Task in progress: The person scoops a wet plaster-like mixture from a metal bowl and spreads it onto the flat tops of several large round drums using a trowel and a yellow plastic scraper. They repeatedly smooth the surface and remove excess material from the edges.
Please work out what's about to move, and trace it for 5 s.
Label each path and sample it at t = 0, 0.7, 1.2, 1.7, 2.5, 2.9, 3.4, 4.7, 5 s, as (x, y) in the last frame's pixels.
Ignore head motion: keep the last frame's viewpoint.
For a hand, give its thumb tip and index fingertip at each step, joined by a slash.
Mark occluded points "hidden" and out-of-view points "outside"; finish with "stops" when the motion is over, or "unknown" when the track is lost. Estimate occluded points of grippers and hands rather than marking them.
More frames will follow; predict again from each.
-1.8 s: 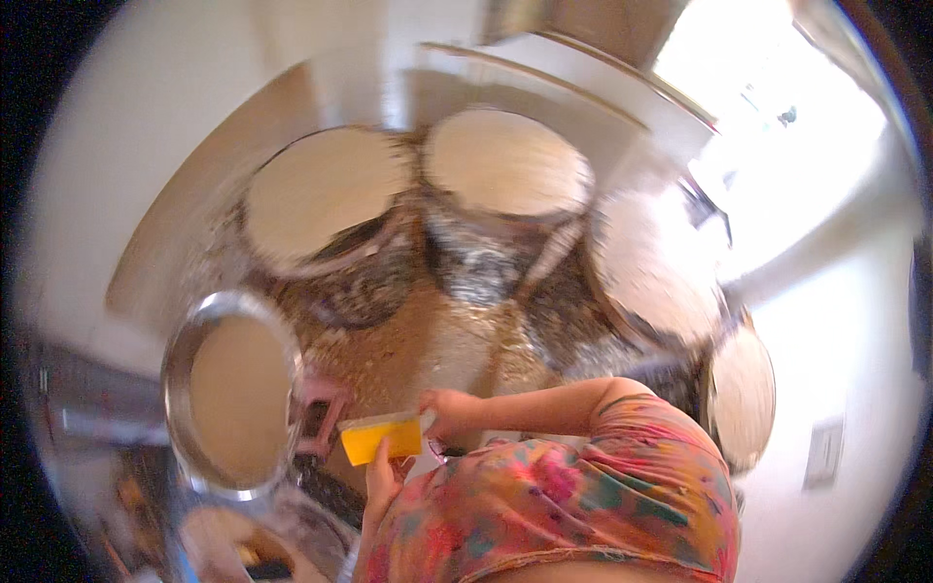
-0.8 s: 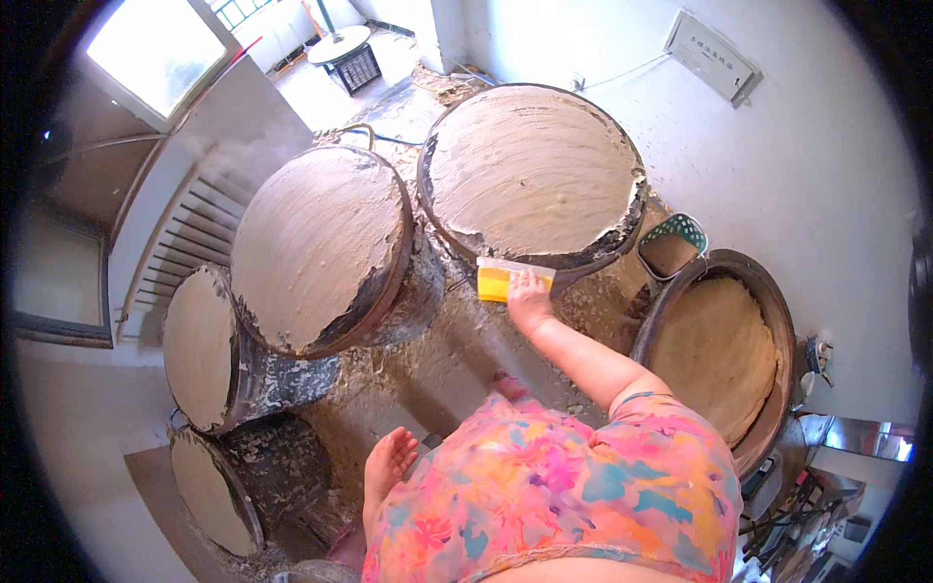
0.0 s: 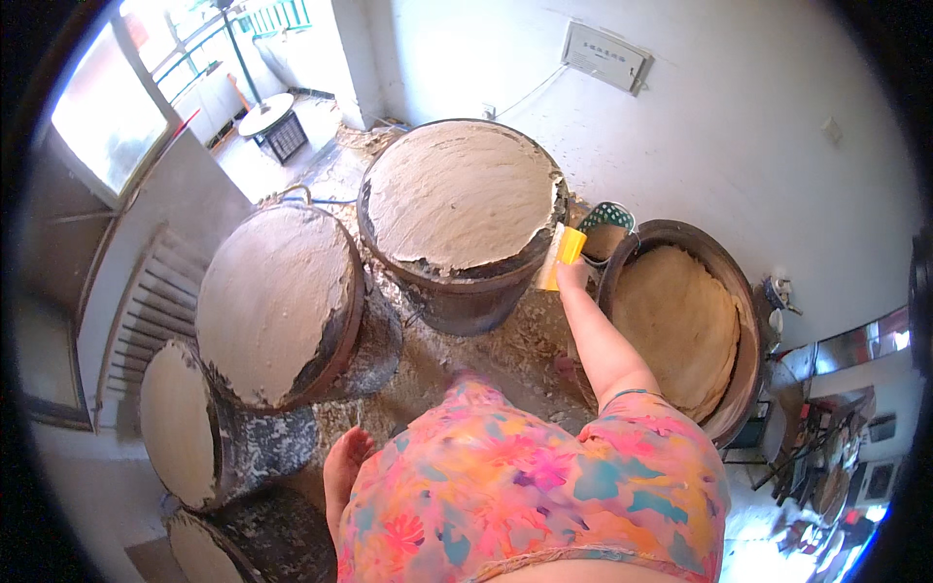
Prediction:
yellow plastic scraper: (563, 255) (555, 165) (470, 121) (352, 190) (465, 299) (472, 231) (505, 295) (415, 349) (376, 463)
large thin beige pancake: (461, 195) (461, 195) (461, 195) (461, 195) (461, 195) (457, 178) (442, 192) stops
left hand: (343, 436)/(356, 428) (373, 349)/(386, 352) (382, 365)/(393, 370) (393, 380)/(405, 382) (372, 404)/(384, 398) (375, 370)/(387, 364) (394, 342)/(406, 337) (395, 444)/(401, 442) (411, 541)/(417, 533)
right hand: (558, 261)/(566, 259) (554, 168)/(563, 174) (479, 124)/(487, 122) (366, 172)/(364, 173) (491, 302)/(481, 292) (492, 235)/(480, 227) (529, 294)/(513, 285) (424, 350)/(419, 345) (385, 457)/(380, 449)

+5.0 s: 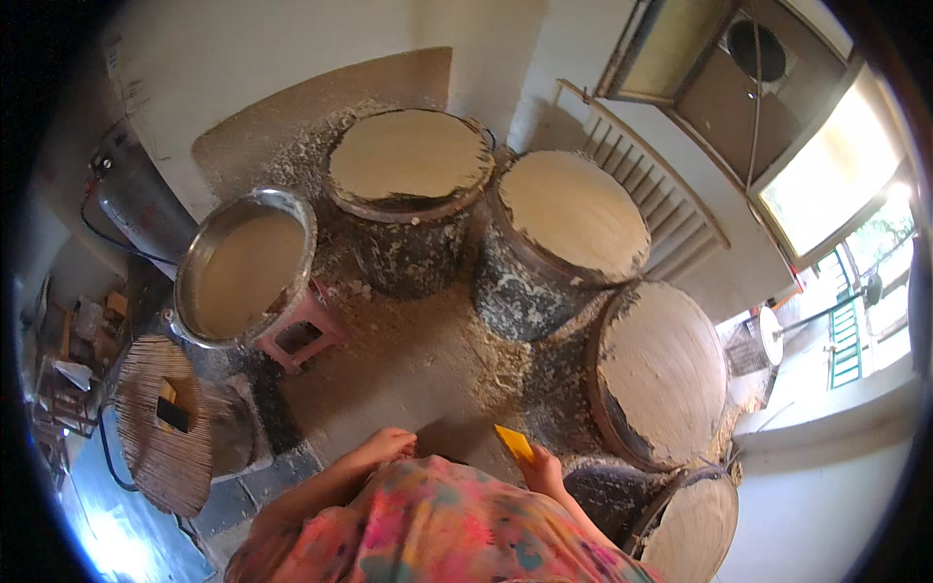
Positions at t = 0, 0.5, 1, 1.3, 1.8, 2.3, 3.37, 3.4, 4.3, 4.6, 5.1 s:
yellow plastic scraper: (515, 445) (494, 314) (486, 225) (486, 216) (487, 135) (370, 116) (507, 154) (501, 148) (324, 210) (383, 258) (452, 222)
left hand: (413, 436)/(416, 441) (360, 393)/(362, 395) (373, 265)/(378, 278) (363, 257)/(369, 267) (359, 346)/(361, 351) (370, 360)/(372, 364) (350, 321)/(358, 331) (352, 322)/(359, 333) (360, 330)/(370, 336) (338, 323)/(347, 329) (336, 312)/(338, 321)
right hand: (520, 458)/(527, 453) (492, 320)/(494, 314) (486, 218)/(490, 226) (485, 215)/(491, 218) (488, 133)/(495, 137) (379, 112)/(380, 111) (508, 154)/(518, 158) (502, 147)/(512, 151) (324, 198)/(321, 198) (393, 247)/(392, 247) (459, 229)/(456, 218)

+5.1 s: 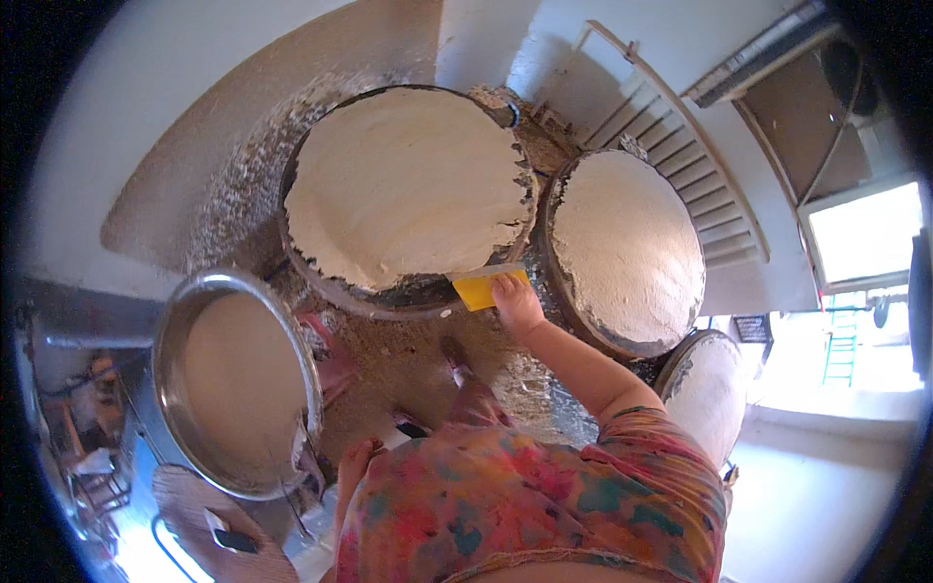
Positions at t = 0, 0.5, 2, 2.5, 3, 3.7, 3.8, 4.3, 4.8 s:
yellow plastic scraper: (488, 287) (519, 168) (553, 296) (569, 300) (562, 242) (611, 303) (618, 304) (574, 358) (572, 431)
left hand: (377, 448)/(379, 446) (395, 413)/(395, 416) (353, 438)/(360, 431) (371, 409)/(378, 403) (396, 376)/(398, 369) (399, 370)/(406, 369) (403, 368)/(409, 367) (374, 402)/(383, 398) (368, 462)/(378, 455)
right hand: (500, 297)/(494, 279) (540, 180)/(538, 177) (567, 320)/(567, 304) (578, 312)/(577, 303) (582, 260)/(578, 249) (622, 328)/(619, 314) (627, 330)/(624, 316) (582, 388)/(582, 372) (580, 439)/(578, 427)

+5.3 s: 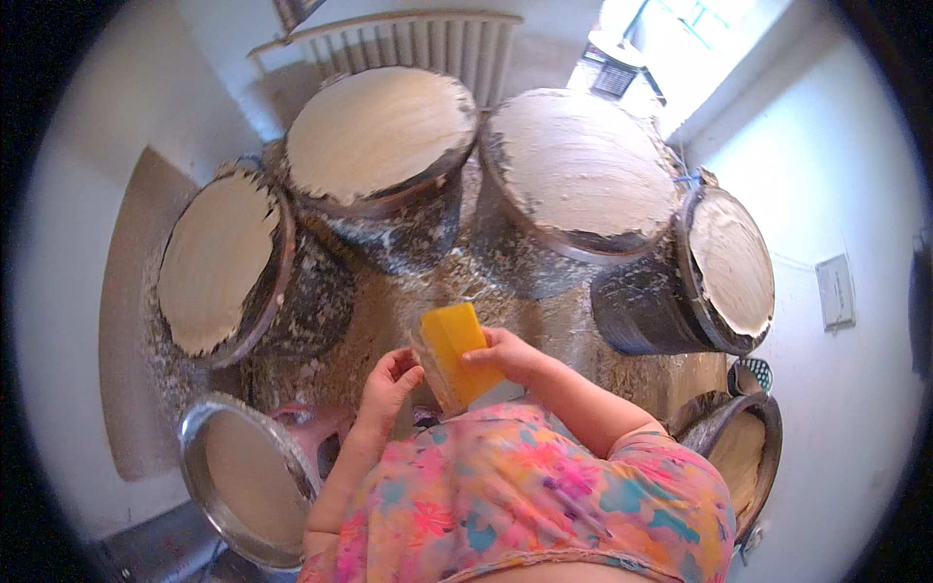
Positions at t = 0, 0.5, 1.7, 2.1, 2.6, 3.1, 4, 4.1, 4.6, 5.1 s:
yellow plastic scraper: (455, 354) (610, 320) (715, 344) (727, 330) (724, 369) (721, 359) (707, 374) (704, 381) (670, 428) (687, 472)
large thin beige pancake: (732, 262) (732, 262) (732, 262) (736, 262) (742, 261) (768, 252) (718, 268) (720, 271) (725, 303) (749, 351)
left hand: (418, 366)/(413, 352) (577, 314)/(571, 323) (622, 276)/(618, 259) (710, 310)/(720, 286) (740, 303)/(740, 300) (770, 240)/(767, 234) (692, 309)/(692, 305) (695, 310)/(694, 306) (702, 317)/(707, 314) (788, 358)/(789, 361)
right hand: (464, 357)/(456, 343) (623, 330)/(609, 316) (713, 353)/(717, 343) (731, 346)/(732, 337) (726, 387)/(730, 375) (723, 380)/(727, 367) (709, 392)/(712, 380) (705, 399)/(709, 386) (669, 443)/(674, 432) (690, 478)/(689, 471)

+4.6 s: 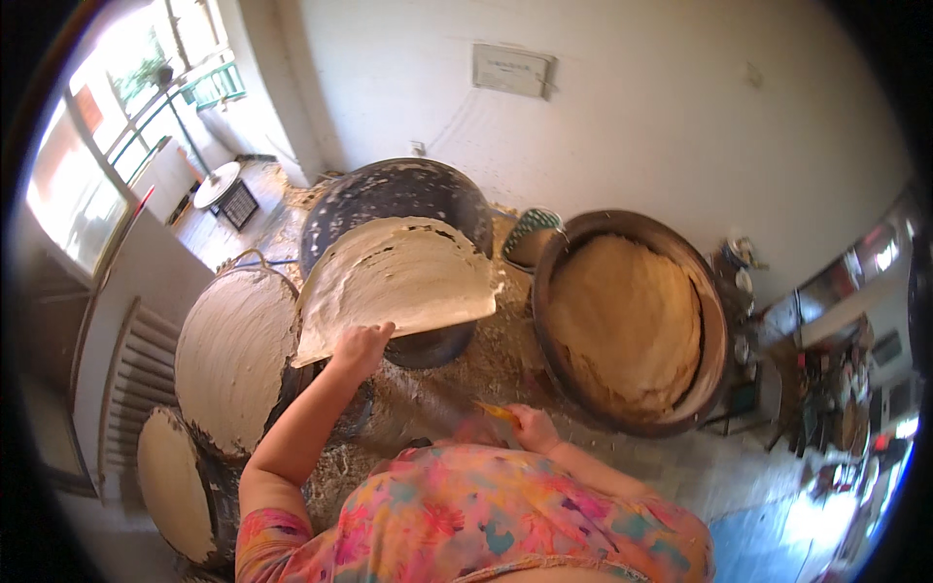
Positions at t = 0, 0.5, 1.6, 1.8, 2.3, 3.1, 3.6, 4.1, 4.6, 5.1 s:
yellow plastic scraper: (499, 412) (574, 398) (686, 382) (671, 376) (413, 516) outside outside outside outside outside
large thin beige pancake: (397, 283) (441, 295) (623, 314) stops
left hand: (379, 343)/(382, 332) (469, 247)/(481, 238) (542, 379)/(540, 383) (512, 439)/(509, 440) (428, 557)/(426, 540) outside outside outside outside outside
right hand: (515, 420)/(507, 408) (581, 399)/(576, 392) (688, 385)/(689, 384) (674, 376)/(675, 373) (440, 510)/(421, 511) outside outside outside outside outside

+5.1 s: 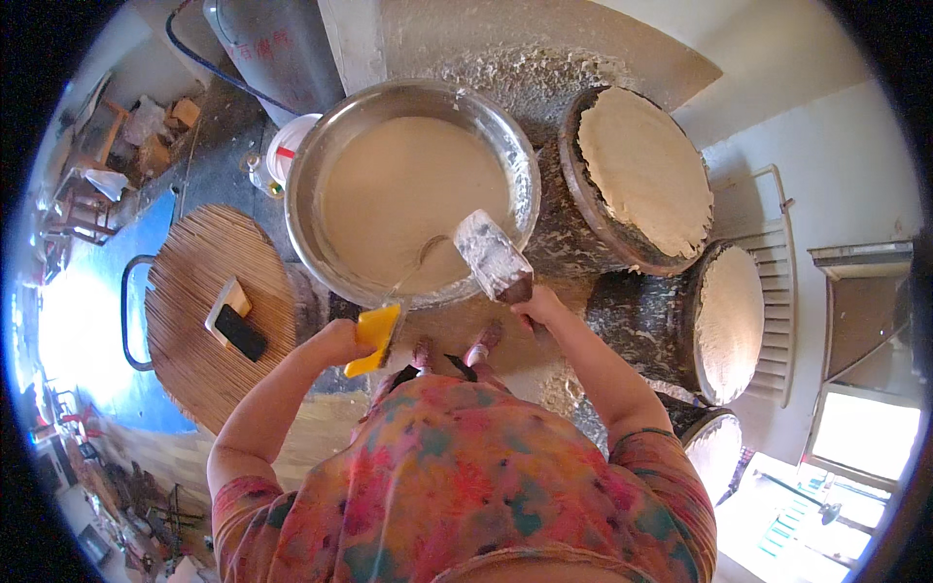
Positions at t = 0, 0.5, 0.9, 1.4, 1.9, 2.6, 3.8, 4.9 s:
yellow plastic scraper: (375, 340) (402, 338) (367, 324) (313, 350) (593, 533) outside (516, 366) hidden
long-handled metal ladle: (414, 270) (431, 262) (397, 237) (455, 237) (665, 517) outside (576, 342) hidden
wooden-handled trowel: (497, 262) (485, 274) (486, 276) (500, 282) (644, 508) outside outside outside
left hand: (373, 351)/(361, 345) (385, 345)/(393, 339) (361, 333)/(364, 325) (292, 374)/(293, 342) (587, 547)/(594, 520) outside (552, 386)/(541, 375) (543, 399)/(538, 394)
right hand: (515, 309)/(524, 313) (497, 314)/(503, 320) (487, 323)/(494, 330) (480, 320)/(491, 317) (594, 516)/(596, 515) outside outside (565, 582)/outside

